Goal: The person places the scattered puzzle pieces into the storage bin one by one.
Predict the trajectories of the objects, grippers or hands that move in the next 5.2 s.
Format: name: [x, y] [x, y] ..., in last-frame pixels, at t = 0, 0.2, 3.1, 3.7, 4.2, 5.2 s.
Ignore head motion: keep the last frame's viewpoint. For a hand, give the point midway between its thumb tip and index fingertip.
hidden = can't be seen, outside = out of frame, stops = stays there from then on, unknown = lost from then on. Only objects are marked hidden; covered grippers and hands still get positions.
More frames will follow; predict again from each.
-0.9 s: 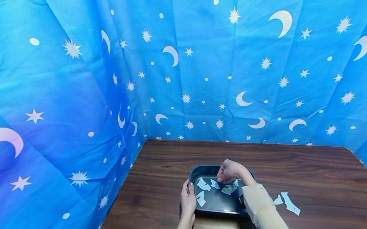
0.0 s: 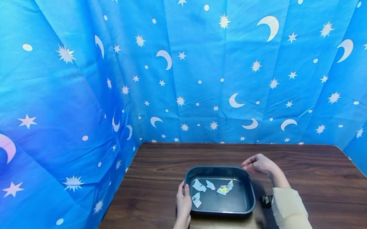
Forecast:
long white paper piece: [280, 198] [280, 198] hidden [265, 170] [245, 158] [213, 168]
right hand: [233, 166] [243, 168] unknown

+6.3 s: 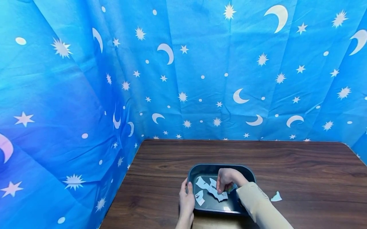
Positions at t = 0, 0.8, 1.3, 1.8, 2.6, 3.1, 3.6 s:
right hand: [209, 189] [212, 189] [216, 173] [231, 161] [258, 170] [266, 183] unknown

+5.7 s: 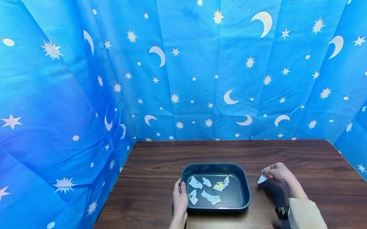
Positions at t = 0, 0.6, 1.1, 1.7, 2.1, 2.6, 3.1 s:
small white triangular paper piece: [261, 180] [248, 162] [231, 163] [221, 177] [225, 187] [229, 193] [230, 197]

